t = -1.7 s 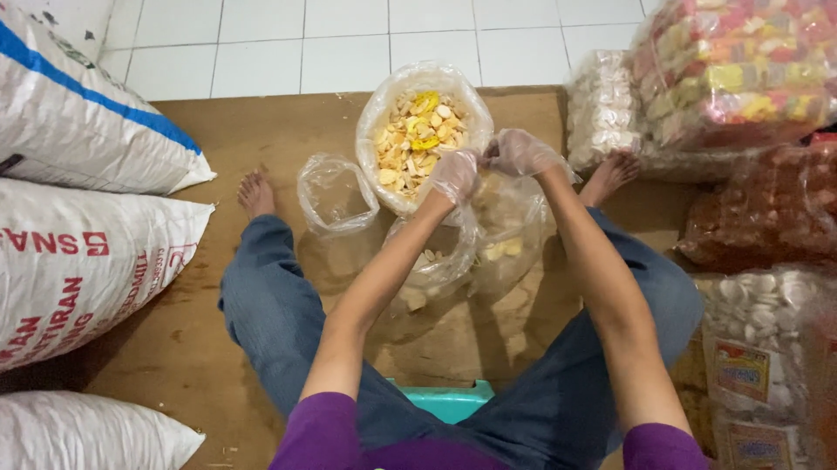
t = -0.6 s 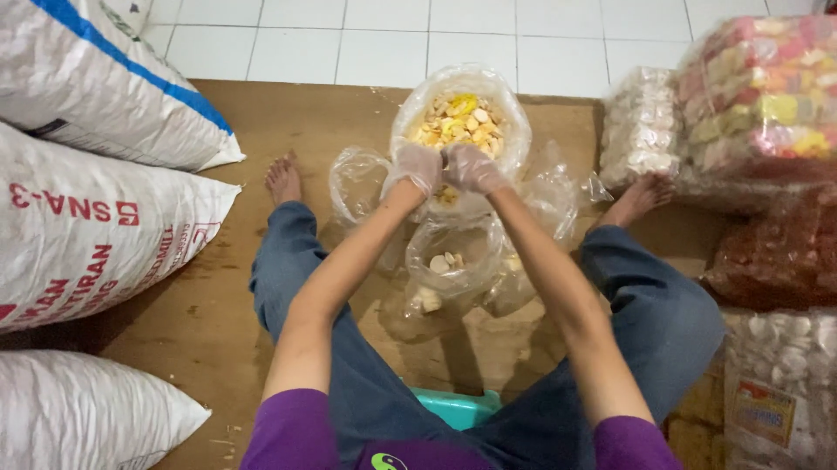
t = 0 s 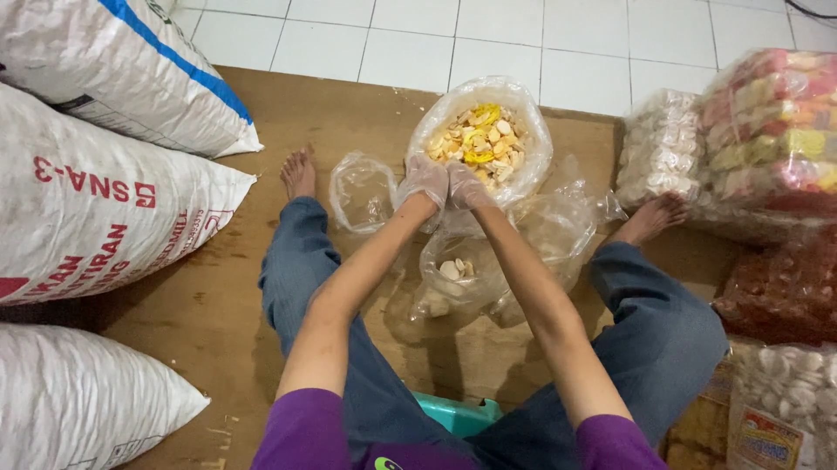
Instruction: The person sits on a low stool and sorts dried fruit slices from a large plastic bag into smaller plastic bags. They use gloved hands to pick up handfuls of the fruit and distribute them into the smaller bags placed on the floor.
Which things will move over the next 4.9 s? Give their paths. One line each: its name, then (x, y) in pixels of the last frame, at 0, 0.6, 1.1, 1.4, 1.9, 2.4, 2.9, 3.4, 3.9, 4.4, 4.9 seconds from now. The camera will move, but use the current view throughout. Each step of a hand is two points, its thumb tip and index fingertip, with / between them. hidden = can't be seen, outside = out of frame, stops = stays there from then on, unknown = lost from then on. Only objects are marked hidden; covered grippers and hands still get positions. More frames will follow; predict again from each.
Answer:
left hand: (441, 169)/(427, 170) (450, 172)/(443, 167) (514, 176)/(508, 178) (554, 207)/(551, 210) (556, 206)/(555, 199) (464, 142)/(460, 144) (477, 190)/(477, 188) (481, 194)/(481, 188) (530, 179)/(531, 175) (554, 212)/(552, 209) (481, 152)/(477, 152)
right hand: (435, 179)/(437, 178) (448, 184)/(451, 183) (528, 178)/(529, 180) (574, 210)/(574, 210) (570, 209)/(571, 205) (506, 166)/(504, 163) (499, 191)/(505, 186) (489, 185)/(492, 184) (549, 183)/(550, 181) (577, 218)/(577, 218) (496, 166)/(496, 158)

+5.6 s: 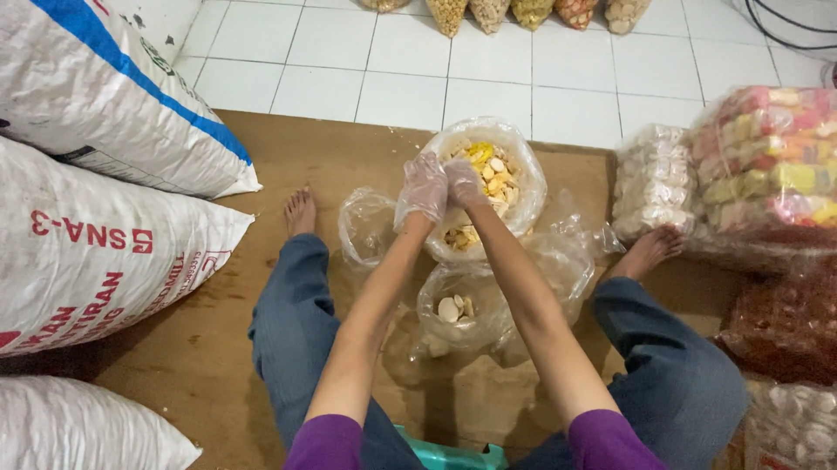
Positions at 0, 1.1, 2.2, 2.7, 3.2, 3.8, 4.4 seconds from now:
left hand: (434, 161)/(434, 164) (527, 210)/(526, 210) (518, 230)/(517, 224) (450, 191)/(445, 195) (446, 182)/(440, 181) (520, 212)/(522, 211) (564, 259)/(561, 253)
right hand: (445, 170)/(447, 170) (543, 212)/(545, 208) (532, 235)/(535, 232) (458, 214)/(456, 205) (452, 195)/(449, 202) (536, 224)/(537, 223) (579, 258)/(578, 257)

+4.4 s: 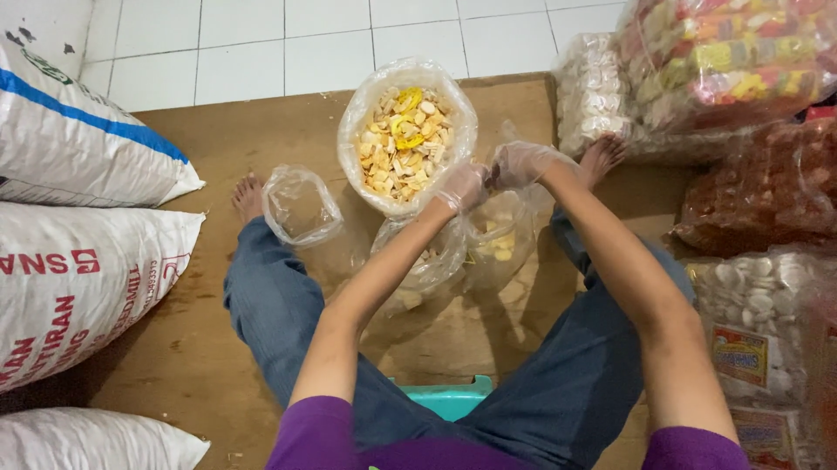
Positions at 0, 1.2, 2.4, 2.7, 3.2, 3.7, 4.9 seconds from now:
left hand: (488, 191)/(486, 186) (366, 151)/(373, 157) (488, 195)/(483, 197) (493, 210)/(487, 207) (389, 165)/(389, 167) (366, 162)/(369, 173) (487, 190)/(488, 187)
right hand: (493, 185)/(495, 186) (386, 152)/(383, 151) (490, 191)/(498, 190) (497, 210)/(499, 202) (408, 178)/(413, 171) (372, 174)/(378, 179) (492, 182)/(497, 182)

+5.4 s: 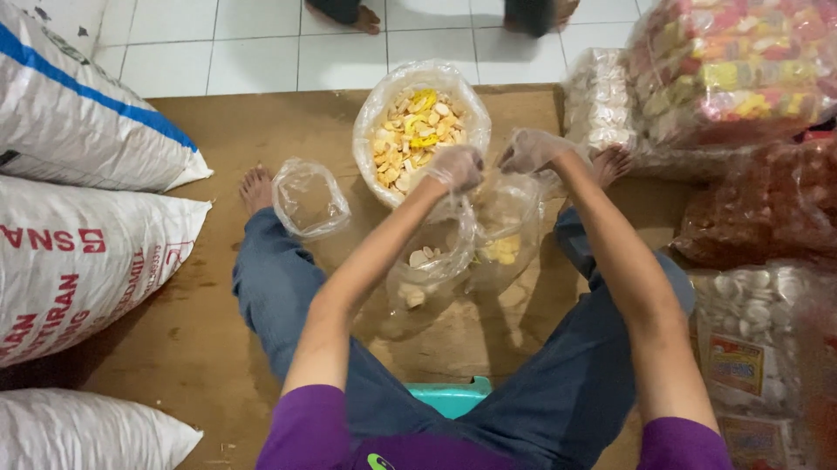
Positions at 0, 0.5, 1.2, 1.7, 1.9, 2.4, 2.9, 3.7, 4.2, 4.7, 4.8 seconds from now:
left hand: (482, 183)/(477, 181) (402, 155)/(402, 154) (416, 167)/(416, 172) (469, 183)/(470, 182) (489, 200)/(488, 200) (484, 193)/(477, 191) (401, 159)/(399, 162) (387, 153)/(389, 157) (462, 161)/(462, 163) (488, 193)/(490, 193) (485, 184)/(485, 182)
right hand: (501, 173)/(500, 170) (428, 163)/(434, 163) (421, 170)/(426, 173) (467, 177)/(480, 176) (487, 197)/(497, 198) (478, 186)/(496, 181) (418, 171)/(423, 166) (397, 150)/(397, 152) (454, 175)/(474, 165) (498, 200)/(507, 191) (492, 187)/(499, 182)

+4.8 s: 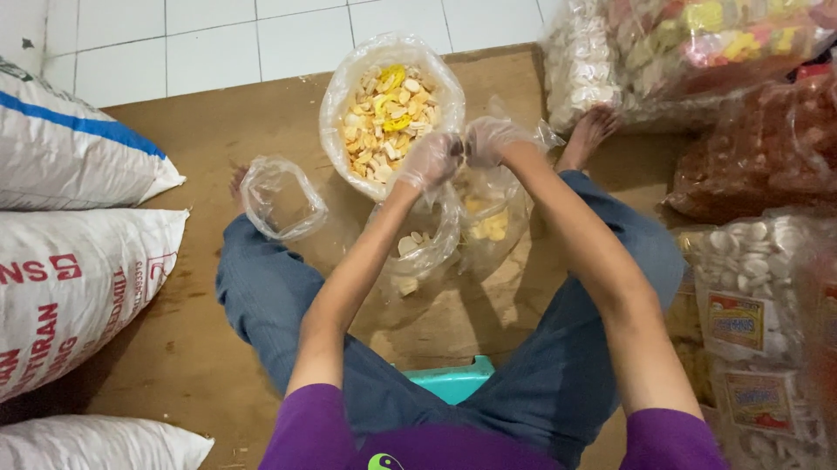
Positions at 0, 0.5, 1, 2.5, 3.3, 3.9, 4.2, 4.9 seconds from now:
left hand: (460, 164)/(460, 162) (364, 133)/(370, 131) (358, 131)/(356, 125) (493, 173)/(480, 168) (380, 145)/(382, 145) (382, 153)/(380, 157) stops
right hand: (468, 166)/(476, 160) (395, 140)/(399, 135) (370, 138)/(369, 138) (496, 170)/(503, 159) (405, 146)/(410, 144) (395, 165)/(401, 161) (388, 162)/(400, 160) (396, 152)/(398, 150)

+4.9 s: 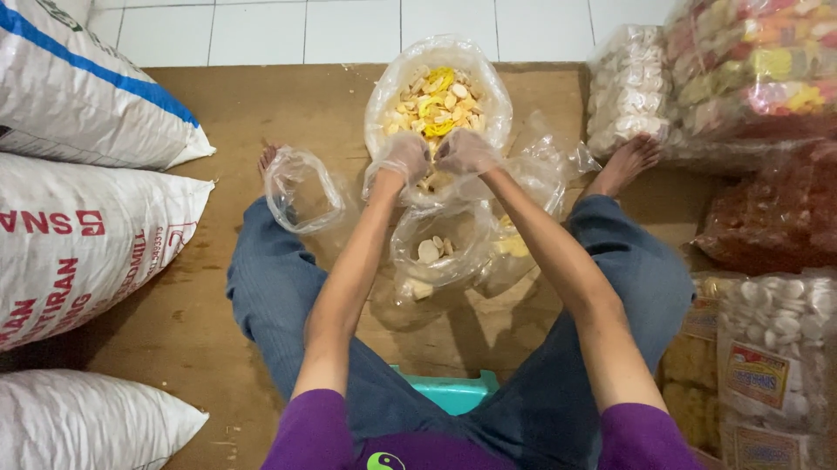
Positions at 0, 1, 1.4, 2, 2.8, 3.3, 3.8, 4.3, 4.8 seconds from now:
empty small clear plastic bag: (311, 201) (311, 201) (311, 201) (318, 205) (346, 292) (421, 270) (444, 262) (427, 266) (421, 275)
small clear plastic bag with white slices: (435, 253) (435, 253) (435, 253) (424, 260) (346, 196) (334, 203) (316, 201) stops
left hand: (424, 171)/(419, 171) (522, 193)/(511, 190) (507, 176)/(500, 168) (343, 213)/(338, 220) (386, 316)/(382, 308) (462, 289)/(445, 273) (441, 291)/(431, 263) (408, 259)/(383, 242) (421, 161)/(400, 152)
right hand: (435, 169)/(436, 167) (530, 190)/(530, 184) (509, 196)/(514, 190) (425, 288)/(433, 280) (306, 184)/(309, 181) (307, 178)/(306, 171) (389, 200)/(403, 169) (444, 300)/(447, 270) (453, 277)/(453, 264)

